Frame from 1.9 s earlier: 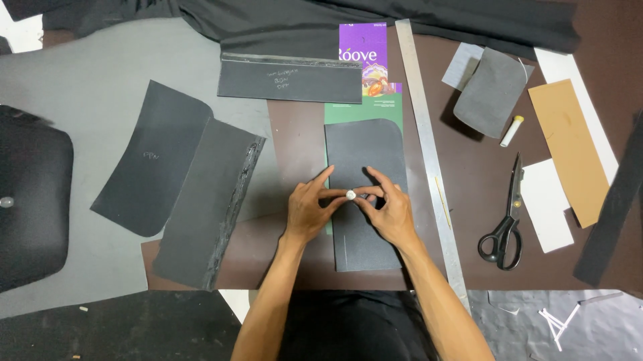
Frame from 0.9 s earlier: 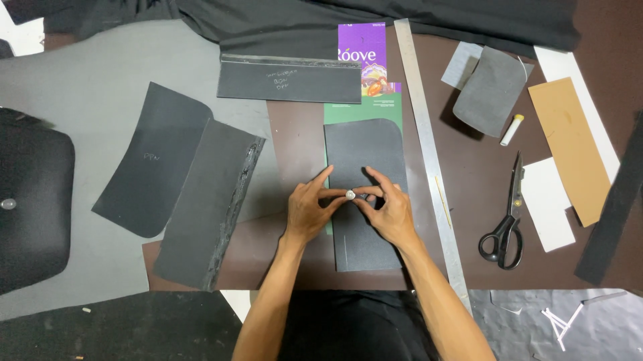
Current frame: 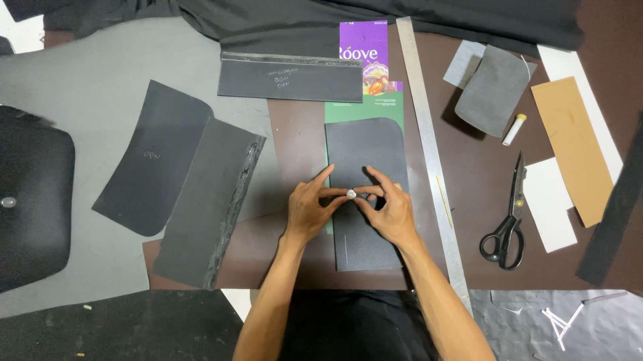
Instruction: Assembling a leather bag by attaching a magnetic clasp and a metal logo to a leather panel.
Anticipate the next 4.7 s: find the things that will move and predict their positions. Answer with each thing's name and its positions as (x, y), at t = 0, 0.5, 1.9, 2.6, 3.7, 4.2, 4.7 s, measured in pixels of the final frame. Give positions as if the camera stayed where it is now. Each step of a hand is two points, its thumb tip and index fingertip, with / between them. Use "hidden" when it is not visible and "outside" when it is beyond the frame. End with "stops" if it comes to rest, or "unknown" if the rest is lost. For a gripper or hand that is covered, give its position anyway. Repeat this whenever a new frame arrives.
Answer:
right hand: (355, 202)/(366, 169) (354, 201)/(365, 169) (360, 202)/(366, 168) (370, 198)/(383, 160) (355, 199)/(363, 169) (355, 200)/(365, 167) (358, 198)/(372, 164)

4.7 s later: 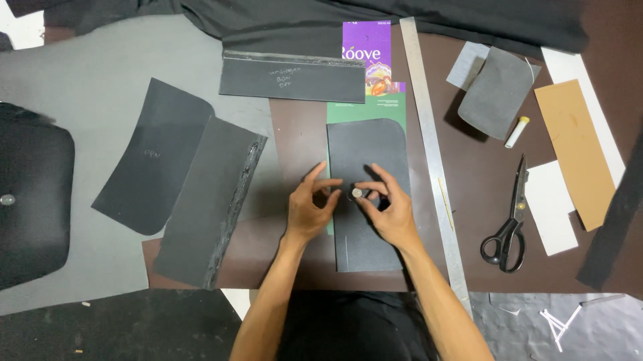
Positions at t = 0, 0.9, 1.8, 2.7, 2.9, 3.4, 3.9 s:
dark leather panel marked BLK: (369, 195) (370, 196) (372, 203) (356, 223) (353, 224) (349, 223) (416, 213)
small round metal magnetic clasp: (357, 193) (396, 177) hidden (454, 201) (434, 198) (424, 199) (415, 199)
left hand: (339, 192)/(326, 162) (342, 195)/(340, 188) (332, 201)/(340, 188) (336, 196)/(349, 190) (341, 193)/(352, 183) (324, 195)/(335, 185) outside
right hand: (360, 199)/(374, 165) (399, 184)/(420, 159) (408, 208)/(419, 194) (446, 203)/(458, 197) (436, 200)/(442, 197) (414, 200)/(415, 193) (424, 209)/(431, 197)

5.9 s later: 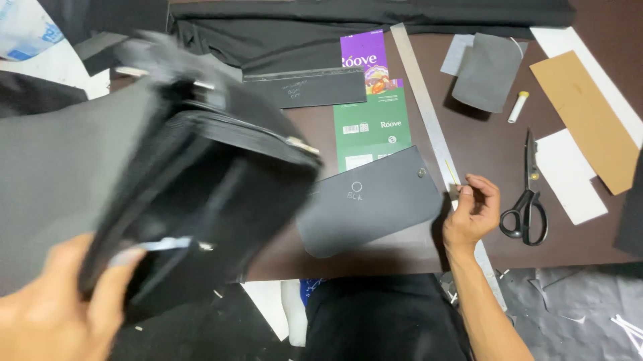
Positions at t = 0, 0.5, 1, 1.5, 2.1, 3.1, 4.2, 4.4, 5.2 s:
black leather bag: (191, 180) (369, 241) (363, 243) (361, 251) (363, 249) (361, 249) (360, 259) (348, 295) hidden
clear plastic packet with metal logo: hidden hidden hidden (352, 285) (352, 285) (352, 285) (511, 243) outside (391, 171)
left hand: (166, 249)/(138, 221) (321, 278)/(347, 268) (349, 280)/(342, 257) (342, 270)/(342, 251) (343, 274)/(344, 248) (348, 268)/(344, 245) (364, 285)/(350, 273) (335, 285)/(325, 271) unknown
right hand: (471, 188)/(471, 184) (532, 290)/(536, 290) (388, 322)/(379, 302) (383, 351)/(377, 336) (374, 341)/(373, 326) (375, 340)/(372, 317) (499, 237)/(482, 234) outside (398, 168)/(391, 175)

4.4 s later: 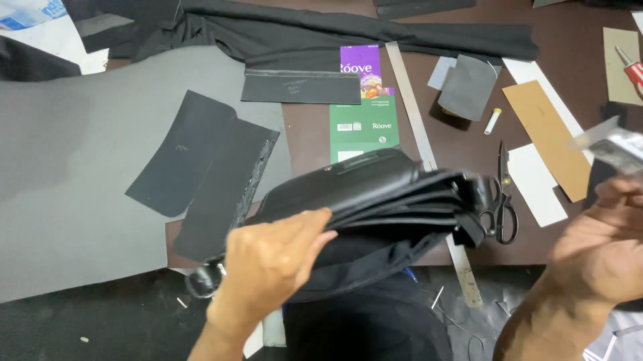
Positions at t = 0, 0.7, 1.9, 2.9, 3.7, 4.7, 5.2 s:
black leather bag: (352, 226) hidden (57, 161) stops
clear plastic packet with metal logo: (615, 147) (381, 164) (353, 176) (344, 187) (348, 178) (351, 202) (355, 159)
right hand: outside (388, 161)/(381, 168) (362, 182)/(360, 184) (354, 188)/(354, 178) (355, 189)/(354, 183) (355, 196)/(354, 193) (364, 162)/(363, 146)

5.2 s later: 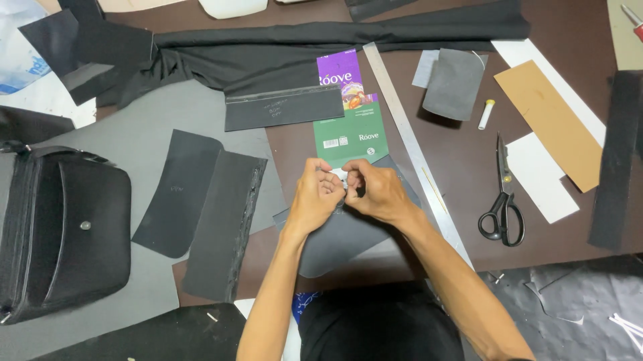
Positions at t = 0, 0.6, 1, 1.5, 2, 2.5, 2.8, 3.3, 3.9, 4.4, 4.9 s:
clear plastic packet with metal logo: (342, 186) (350, 192) (348, 191) (346, 191) (350, 192) (345, 193) (344, 210) (363, 201) (379, 191) (368, 192) (348, 200)
left hand: (339, 191)/(329, 172) (344, 190)/(331, 172) (341, 184)/(328, 168) (339, 191)/(331, 174) (340, 183)/(331, 169) (341, 191)/(333, 179) (339, 194)/(330, 185) (369, 215)/(361, 197) (383, 208)/(373, 194) (359, 208)/(354, 202) (333, 208)/(330, 201)
right hand: (351, 187)/(347, 172) (353, 187)/(357, 164) (350, 182)/(341, 166) (351, 191)/(346, 182) (355, 184)/(350, 183) (349, 199)/(351, 199) (353, 205)/(355, 204) (370, 192)/(372, 187) (374, 192)/(388, 179) (369, 192)/(374, 187) (348, 216)/(349, 217)

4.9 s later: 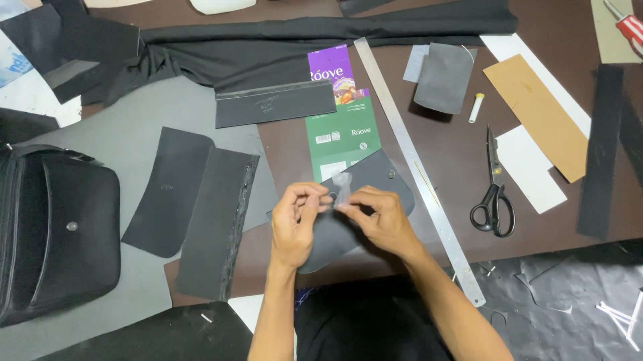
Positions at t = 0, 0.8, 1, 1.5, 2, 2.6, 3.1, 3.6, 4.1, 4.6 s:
clear plastic packet with metal logo: (341, 193) (337, 187) (343, 200) (356, 213) (361, 217) (356, 220) (357, 220) (377, 195) (360, 203) (359, 215)
left hand: (325, 200)/(322, 193) (342, 196)/(333, 194) (352, 224)/(346, 219) (383, 252)/(377, 252) (381, 251)/(379, 253) (361, 243)/(362, 230) (357, 240)/(353, 233) (357, 215)/(363, 204) (362, 224)/(365, 217) (354, 220)/(362, 230)
right hand: (341, 209)/(342, 210) (342, 202)/(347, 189) (353, 222)/(351, 217) (385, 240)/(373, 230) (386, 245)/(385, 243) (371, 237)/(364, 236) (372, 242)/(373, 229) (425, 194)/(415, 180) (371, 221)/(370, 209) (375, 209)/(376, 200)

